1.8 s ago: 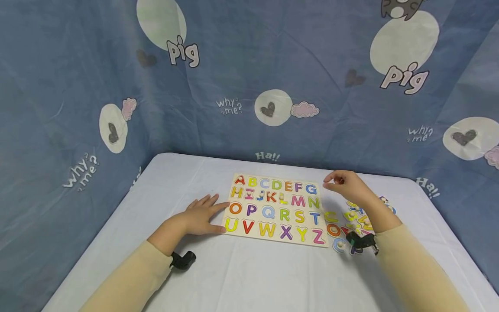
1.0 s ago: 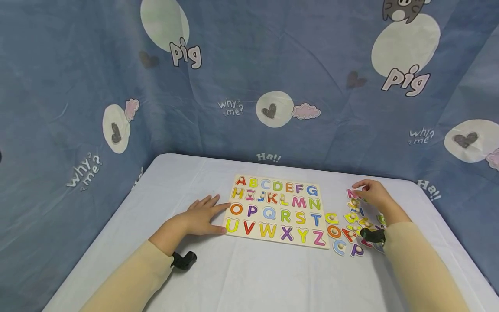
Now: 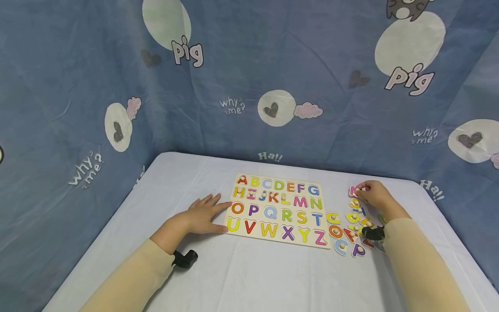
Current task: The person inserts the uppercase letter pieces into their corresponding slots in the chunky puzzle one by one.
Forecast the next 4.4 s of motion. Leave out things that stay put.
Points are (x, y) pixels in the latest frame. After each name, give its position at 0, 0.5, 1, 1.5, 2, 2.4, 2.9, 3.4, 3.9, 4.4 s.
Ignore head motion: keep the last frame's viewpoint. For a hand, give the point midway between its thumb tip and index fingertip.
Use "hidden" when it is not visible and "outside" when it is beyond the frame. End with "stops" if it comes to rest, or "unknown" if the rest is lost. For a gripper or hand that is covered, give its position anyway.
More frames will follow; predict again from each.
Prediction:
pink letter M piece: (355, 192) (345, 189) (314, 191) (298, 201) stops
right hand: (347, 191) (336, 190) (308, 191) (290, 199) (291, 200) (292, 199) (314, 191) (347, 189) (360, 191) (361, 198)

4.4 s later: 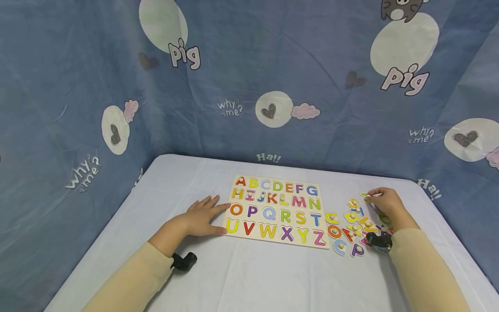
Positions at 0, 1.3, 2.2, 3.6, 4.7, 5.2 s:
green letter N piece: (367, 197) (335, 190) (314, 203) stops
yellow letter U piece: (331, 218) (331, 218) (331, 218) (331, 218) (331, 215) (299, 212)
right hand: (359, 197) (326, 193) (305, 203) (332, 211) (322, 214) (292, 212)

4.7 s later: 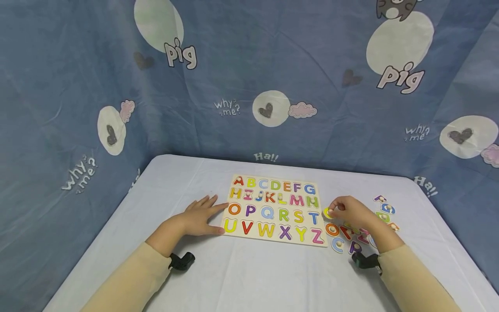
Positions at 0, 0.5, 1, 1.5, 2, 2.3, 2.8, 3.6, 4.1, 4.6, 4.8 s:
yellow letter U piece: (329, 213) (297, 211) (253, 218) (230, 225) stops
orange letter O piece: (332, 230) (332, 230) (332, 230) (332, 230) (332, 230) (332, 230) (332, 230) (332, 230) (332, 229) (332, 227) (328, 219)
right hand: (320, 213) (289, 211) (246, 218) (226, 222) (222, 224) (223, 223) (254, 210) (321, 218) (322, 229) (323, 226) (319, 219)

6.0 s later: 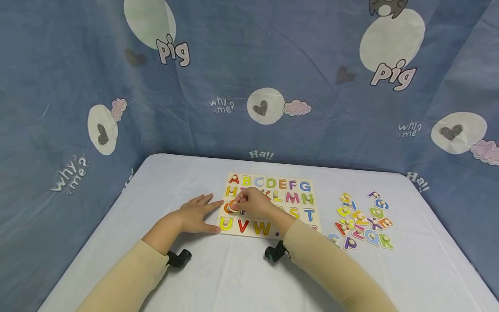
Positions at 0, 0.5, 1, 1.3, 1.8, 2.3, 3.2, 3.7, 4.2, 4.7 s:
purple letter P piece: (350, 243) (350, 243) (350, 243) (350, 243) (350, 243) (350, 243) (350, 243) (349, 242) (345, 234) (318, 213)
right hand: (227, 205) (221, 207) (222, 208) (227, 208) (255, 201) (293, 209) (340, 241) (342, 244) (338, 235) (311, 215)

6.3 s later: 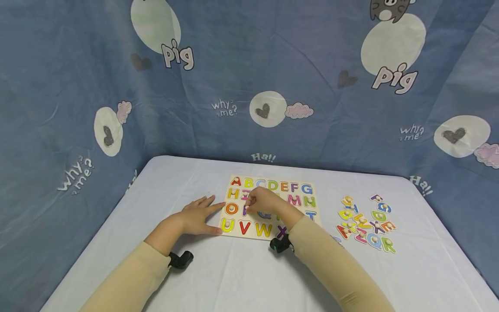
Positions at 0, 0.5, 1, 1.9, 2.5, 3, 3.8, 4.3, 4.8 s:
light blue letter C piece: (337, 240) hidden hidden (335, 244) (335, 243) (327, 219) (278, 182) (263, 183) (261, 184)
right hand: (240, 210) (244, 205) (280, 206) (326, 238) (327, 243) (319, 219) (270, 183) (257, 180) (252, 183)

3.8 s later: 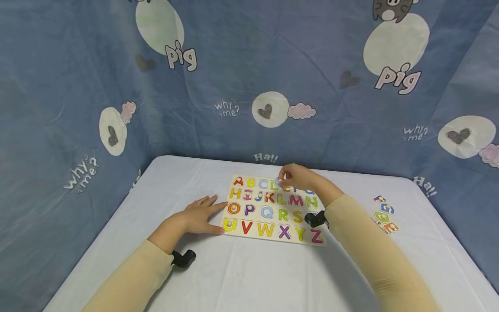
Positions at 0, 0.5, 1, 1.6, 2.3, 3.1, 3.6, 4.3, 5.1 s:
light blue letter C piece: (280, 182) (265, 183) stops
yellow letter B piece: (347, 215) (347, 215) (347, 215) (347, 215) (347, 215) (347, 215) (347, 215) (344, 211) (300, 186)
right hand: (272, 183) (259, 180) (254, 183) (260, 181) (299, 182) (340, 210) (340, 215) (336, 212) (293, 185)

